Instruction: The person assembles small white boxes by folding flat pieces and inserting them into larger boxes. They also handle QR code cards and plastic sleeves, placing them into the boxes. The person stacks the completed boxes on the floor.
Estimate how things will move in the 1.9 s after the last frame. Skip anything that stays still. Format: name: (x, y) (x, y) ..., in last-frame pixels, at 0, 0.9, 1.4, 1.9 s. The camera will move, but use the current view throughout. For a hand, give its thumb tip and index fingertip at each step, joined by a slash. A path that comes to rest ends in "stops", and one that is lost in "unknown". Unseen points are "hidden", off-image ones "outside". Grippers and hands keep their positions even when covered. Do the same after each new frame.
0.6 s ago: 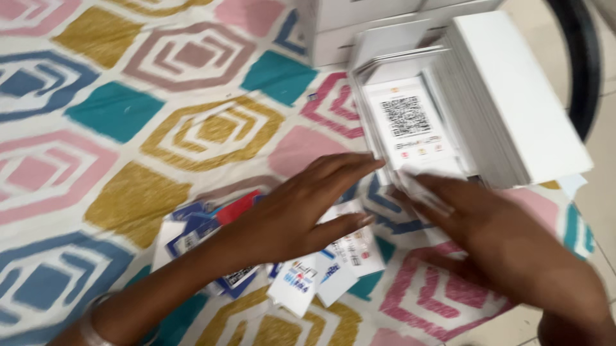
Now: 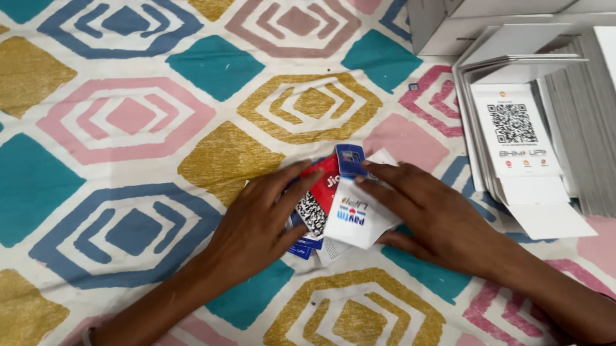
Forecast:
white QR code card: (383, 173) (419, 169) (431, 164) (345, 201)
pile of blue and white cards: (308, 226) (297, 207) (292, 203) (294, 221)
red Jio card: (322, 185) (318, 149) (314, 100) (314, 100)
white Paytm UPI card: (354, 215) (357, 184) stops
left hand: (307, 235)/(315, 171) (282, 221)/(305, 159) (259, 221)/(257, 153) (281, 264)/(292, 175)
right hand: (384, 243)/(368, 180) (468, 160)/(474, 162) (468, 179)/(472, 172) (391, 247)/(368, 241)

